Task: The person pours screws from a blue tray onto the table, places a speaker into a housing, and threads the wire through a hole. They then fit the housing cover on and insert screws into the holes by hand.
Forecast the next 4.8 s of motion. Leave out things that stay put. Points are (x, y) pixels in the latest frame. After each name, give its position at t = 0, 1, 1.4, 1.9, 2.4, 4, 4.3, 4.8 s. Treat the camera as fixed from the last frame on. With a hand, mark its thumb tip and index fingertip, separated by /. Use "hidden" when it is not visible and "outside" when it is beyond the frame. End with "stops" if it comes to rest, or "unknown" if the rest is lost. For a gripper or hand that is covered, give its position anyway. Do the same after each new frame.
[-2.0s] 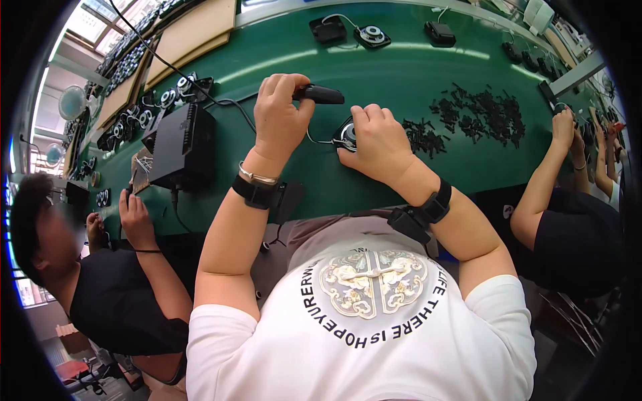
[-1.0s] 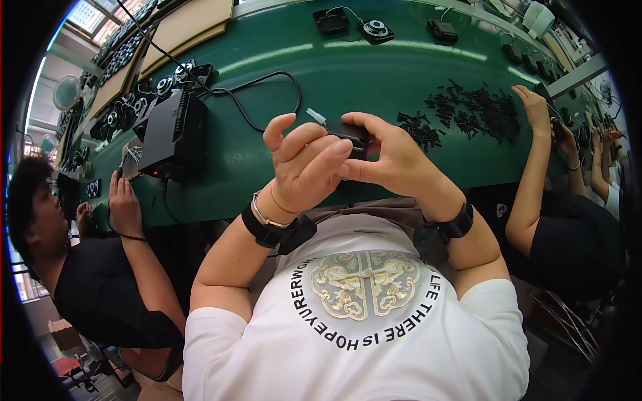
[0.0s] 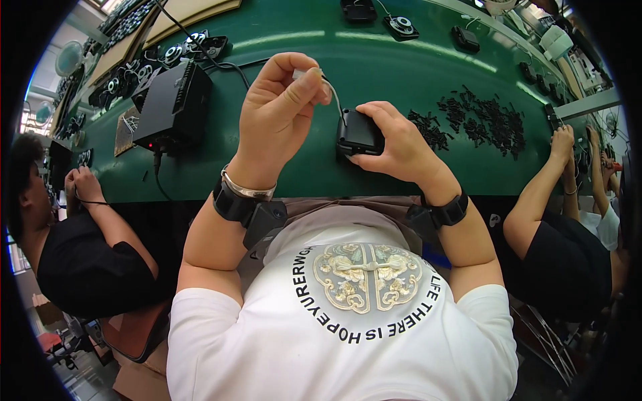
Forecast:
black plastic housing cover: (361, 132) (374, 144) (367, 153) (365, 154) (353, 152) (352, 155) (355, 156) (360, 156)
small black screw: hidden hidden hidden hidden hidden hidden (398, 107) (386, 121)
left hand: (321, 87)/(321, 63) (363, 175)/(349, 102) (352, 176)/(349, 104) (350, 176)/(352, 107) (346, 180)/(354, 153) (342, 181)/(359, 154) (346, 182)/(362, 154) (352, 186)/(367, 156)
right hand: (359, 160)/(359, 111) (376, 170)/(369, 118) (374, 178)/(361, 127) (374, 176)/(360, 128) (348, 176)/(360, 128) (406, 114)/(408, 106) (399, 114)/(399, 113) (391, 125)/(385, 115)

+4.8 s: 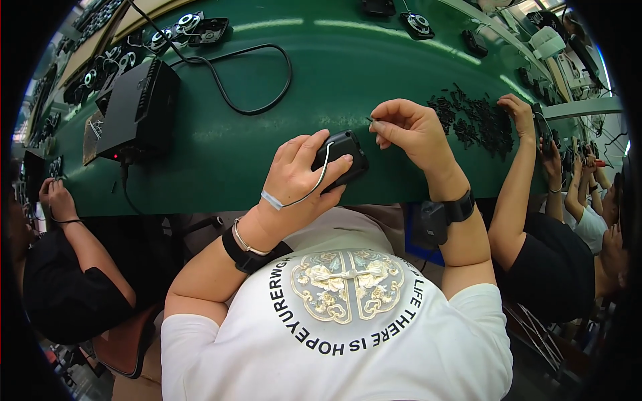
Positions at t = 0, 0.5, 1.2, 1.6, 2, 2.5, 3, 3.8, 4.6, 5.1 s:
small black screw: (370, 119) (350, 133) hidden hidden hidden hidden hidden hidden hidden hidden
small black screw: hidden hidden hidden hidden hidden hidden hidden hidden (420, 124) (316, 142)
right hand: (376, 124)/(370, 113) (352, 131)/(348, 130) (367, 168)/(370, 161) (376, 159)/(378, 152) (401, 94)/(408, 92) (397, 96)/(407, 96) (355, 177)/(353, 171) (346, 176)/(350, 171) (422, 126)/(424, 127) (322, 140)/(328, 137)

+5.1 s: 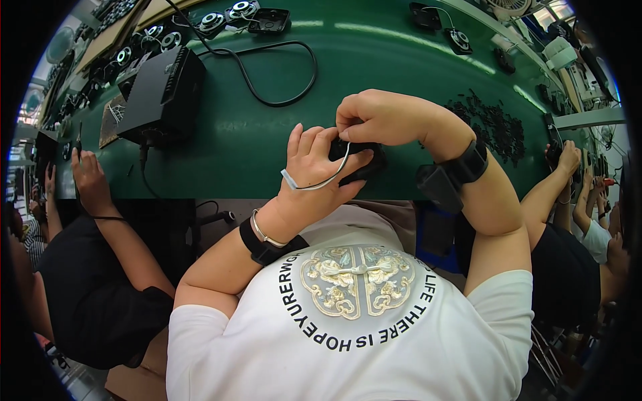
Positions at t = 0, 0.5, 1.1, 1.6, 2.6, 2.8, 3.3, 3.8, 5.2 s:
black plastic housing cover: (357, 158) (369, 157) (377, 30) (367, 7) (364, 3) (380, 6) (375, 3) (384, 0) (384, 0)
left hand: (354, 184)/(369, 156) (358, 184)/(375, 156) (359, 52)/(363, 28) (362, 18)/(358, 3) (353, 5)/(352, 3) (365, 8)/(363, 8) (357, 11)/(361, 7) (292, 32)/(296, 18) (224, 31)/(212, 28)
right hand: (346, 136)/(351, 135) (367, 127)/(373, 121) (400, 172)/(423, 123) (392, 191)/(422, 138) (374, 194)/(395, 141) (385, 201)/(407, 145) (397, 195)/(428, 139) (395, 102)/(407, 55) (239, 44)/(219, 31)

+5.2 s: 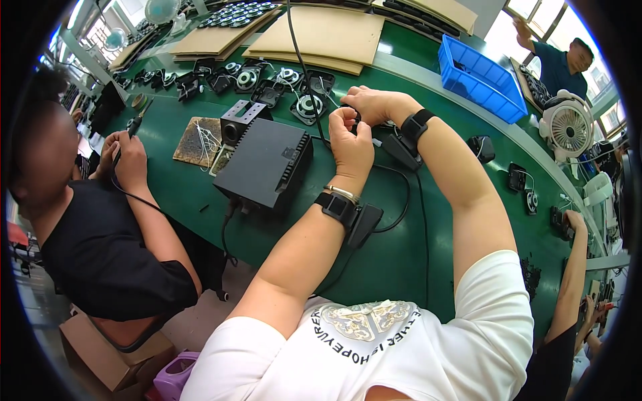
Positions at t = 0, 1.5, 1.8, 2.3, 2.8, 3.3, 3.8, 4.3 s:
black plastic housing cover: (355, 120) (412, 209) (413, 258) (443, 284) (412, 274) (411, 281) (405, 283) (406, 285)
round speaker on black base: hidden (401, 267) (403, 285) (414, 304) hidden hidden hidden hidden
left hand: (363, 123)/(352, 113) (400, 201)/(402, 189) (397, 257)/(407, 247) (416, 281)/(445, 288) (419, 293)/(448, 288) (412, 268)/(415, 261) (390, 291)/(432, 258) (384, 286)/(434, 253)
right hand: (360, 133)/(342, 104) (394, 284)/(407, 240) (396, 294)/(422, 259) (423, 299)/(452, 253) (397, 286)/(425, 255) (398, 290)/(426, 260) (397, 294)/(423, 267) (397, 297)/(423, 269)

